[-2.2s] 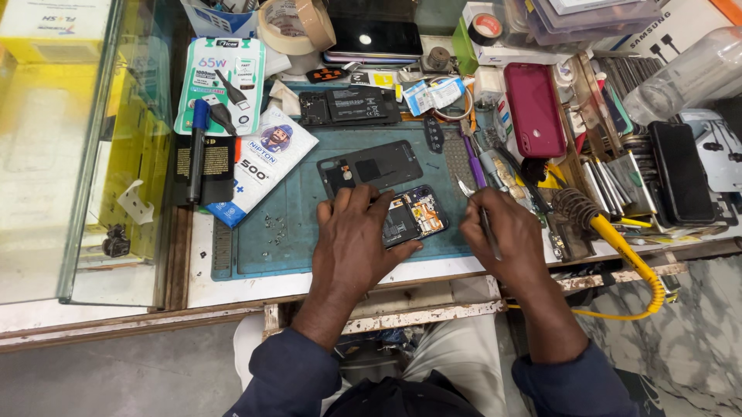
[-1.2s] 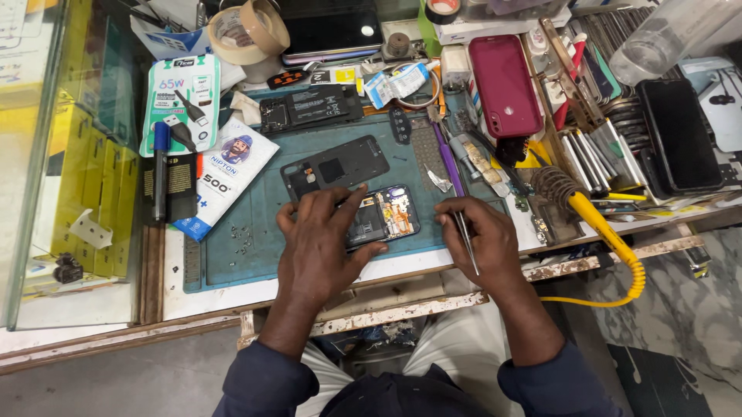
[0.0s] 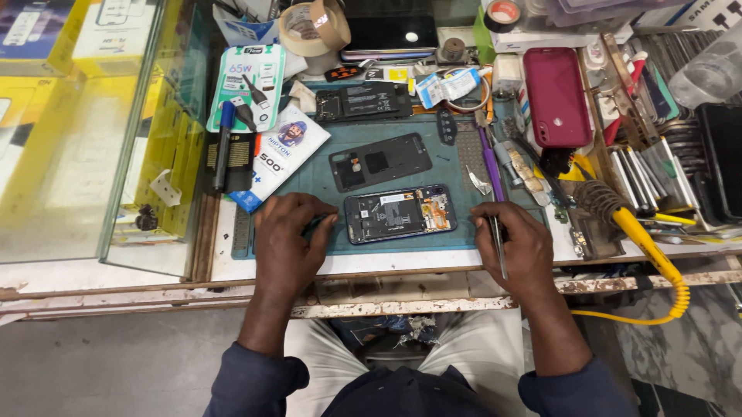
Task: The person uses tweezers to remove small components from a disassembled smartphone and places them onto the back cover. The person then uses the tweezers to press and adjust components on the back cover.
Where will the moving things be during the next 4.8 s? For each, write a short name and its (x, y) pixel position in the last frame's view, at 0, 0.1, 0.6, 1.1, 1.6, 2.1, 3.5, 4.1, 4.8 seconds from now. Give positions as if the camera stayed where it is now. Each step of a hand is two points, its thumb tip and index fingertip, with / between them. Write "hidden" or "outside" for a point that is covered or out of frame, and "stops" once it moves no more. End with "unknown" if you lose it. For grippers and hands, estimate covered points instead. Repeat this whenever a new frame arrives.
metal tweezers: (499, 246) (498, 245) (495, 246) (494, 246) (500, 240) (509, 238) stops
left hand: (332, 220)/(332, 213) (331, 219)/(331, 216) (340, 226)/(333, 197) (344, 226)/(336, 199) (338, 222)/(330, 197) (367, 251)/(347, 193) (361, 174)/(362, 152) (384, 171)/(384, 162) (385, 166)/(383, 162)
right hand: (481, 219)/(479, 211) (479, 219)/(479, 210) (475, 218)/(475, 210) (474, 216)/(474, 210) (485, 213)/(485, 200) (488, 212)/(490, 196) stops

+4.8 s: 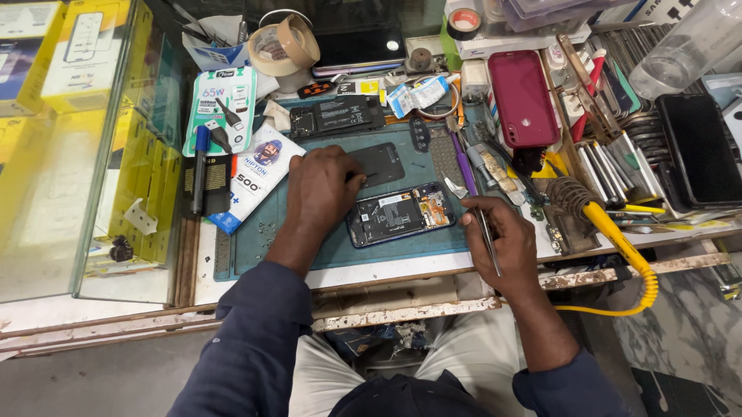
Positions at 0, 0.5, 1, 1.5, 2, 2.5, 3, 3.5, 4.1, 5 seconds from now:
metal tweezers: (489, 242) (488, 242) (489, 242) (490, 245) (469, 236) (461, 234) (412, 206) (471, 235) (488, 247) (485, 241)
opened blue smartphone with exposed battery and circuits: (401, 214) (401, 214) (401, 214) (401, 214) (401, 214) (405, 208) (366, 180) (356, 178) stops
dark grey phone back cover: (358, 170) (358, 170) (358, 170) (358, 170) (355, 174) (352, 175) (313, 195) (363, 242) (370, 237) (373, 236)
left hand: (361, 179)/(358, 176) (340, 153)/(336, 153) (342, 150)/(339, 146) (350, 193)/(333, 168) (349, 198)/(328, 162) (344, 185)/(329, 160) (296, 205)/(282, 192) (352, 242)/(343, 222) (367, 258)/(357, 226) (409, 306)/(398, 247)
right hand: (465, 215)/(467, 200) (465, 216)/(466, 200) (464, 215)/(467, 201) (462, 217)/(468, 201) (432, 240)/(454, 197) (427, 234)/(444, 197) (378, 202)/(398, 169) (454, 210)/(454, 194) (453, 224)/(451, 205) (455, 230)/(461, 216)

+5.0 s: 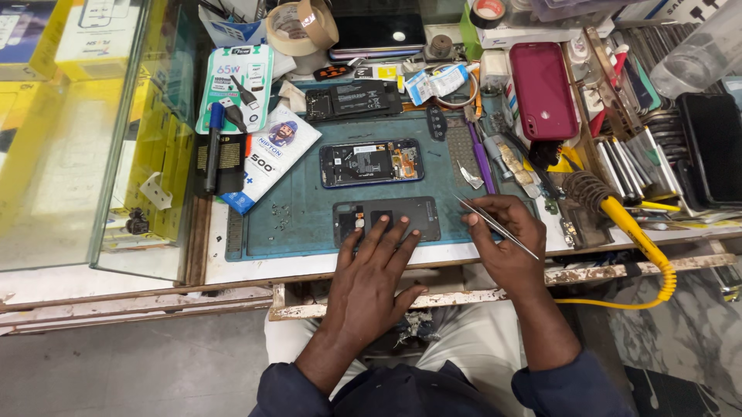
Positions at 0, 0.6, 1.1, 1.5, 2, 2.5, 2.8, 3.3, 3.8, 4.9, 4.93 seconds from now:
metal tweezers: (501, 229) (481, 249) (472, 257) (476, 260) (483, 256) (465, 261) (464, 257) (471, 257) (470, 255) (487, 263) (487, 262)
left hand: (422, 290)/(415, 231) (434, 278)/(423, 223) (429, 269)/(427, 223) (430, 269)/(427, 221) (430, 269)/(428, 221) (430, 268)/(430, 221) (428, 268)/(431, 222) (427, 269)/(429, 222) (428, 268)/(430, 222) (434, 244)/(431, 207) (435, 241)/(434, 211)
right hand: (471, 217)/(478, 204) (456, 239)/(460, 229) (452, 241)/(454, 232) (457, 239)/(458, 232) (456, 239)/(461, 231) (449, 242)/(455, 238) (451, 239)/(455, 234) (453, 239)/(459, 233) (454, 238)/(457, 236) (462, 251)/(469, 239) (461, 252)/(468, 241)

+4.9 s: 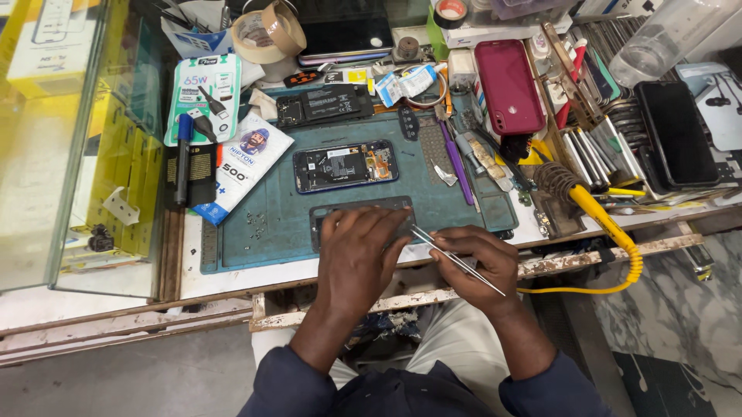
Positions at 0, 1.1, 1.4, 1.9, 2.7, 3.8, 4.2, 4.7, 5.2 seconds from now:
metal tweezers: (459, 261) (458, 254) (452, 256) (440, 254) (441, 249) (442, 249) (438, 249) (457, 244) (456, 265)
left hand: (407, 243)/(404, 214) (290, 235)/(285, 220) (397, 249)/(386, 213) (395, 248)/(387, 220) (398, 245)/(388, 221) (399, 244)/(388, 220) (400, 245)/(388, 221) (399, 247)/(389, 219) (397, 254)/(395, 246)
right hand: (434, 252)/(440, 240) (432, 238)/(434, 228) (429, 238)/(430, 231) (422, 238)/(425, 231) (423, 233)/(427, 227) (423, 232)/(429, 226) (421, 230)/(424, 225) (433, 225)/(436, 217) (428, 263)/(432, 258)

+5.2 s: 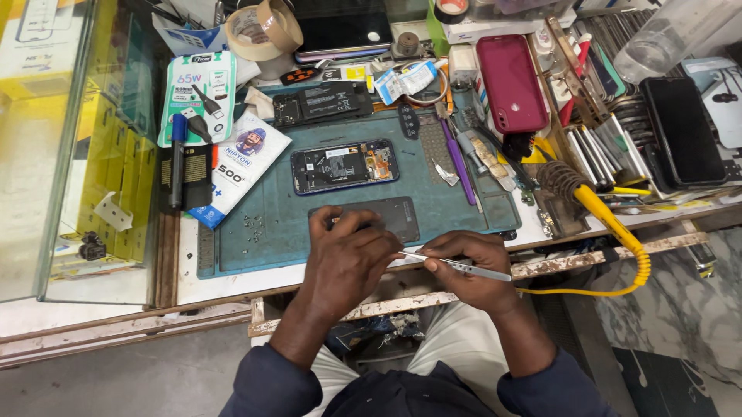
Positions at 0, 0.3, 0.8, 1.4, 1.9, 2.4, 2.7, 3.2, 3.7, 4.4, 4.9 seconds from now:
metal tweezers: (459, 266) (487, 250) (469, 262) (468, 257) (459, 277) (447, 273) (446, 269) (457, 271) (462, 267) (450, 268) (463, 267)
left hand: (398, 255)/(396, 247) (325, 226)/(319, 230) (285, 226)/(282, 213) (398, 260)/(391, 223) (400, 261)/(397, 230) stops
right hand: (430, 265)/(434, 259) (462, 243)/(465, 231) (440, 253)/(444, 240) (444, 249)/(446, 233) (436, 262)/(440, 252) (431, 255)/(435, 248) (431, 250)/(434, 246) (433, 252)/(439, 247) (436, 244)/(440, 240) (432, 248)/(436, 244) (437, 245)/(443, 240)

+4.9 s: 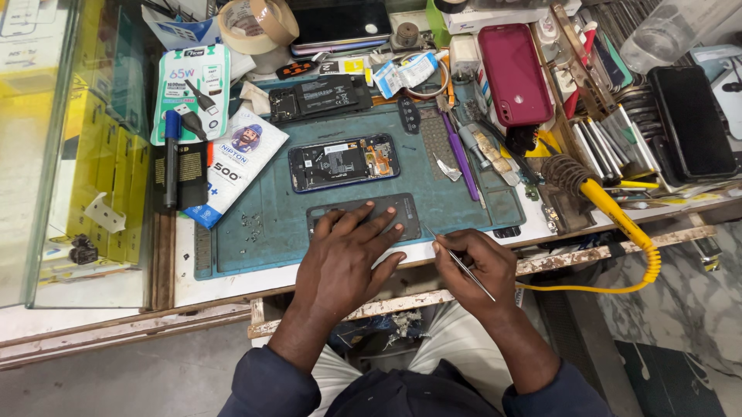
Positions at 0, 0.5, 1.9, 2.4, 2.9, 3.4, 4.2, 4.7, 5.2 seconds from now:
metal tweezers: (464, 268) (467, 268) (449, 182) (432, 166) (434, 214) (431, 233) (422, 236) stops
left hand: (399, 257)/(397, 230) (403, 257)/(399, 229) (413, 285)/(391, 228) (402, 278)/(389, 229) (358, 282)/(339, 225) (371, 286)/(349, 224) (373, 284)/(355, 228) stops
right hand: (437, 244)/(442, 239) (442, 248)/(447, 241) (424, 188)/(421, 181) (452, 213)/(439, 150) (436, 225)/(431, 209) (444, 240)/(437, 228) (440, 240)/(431, 233) stops

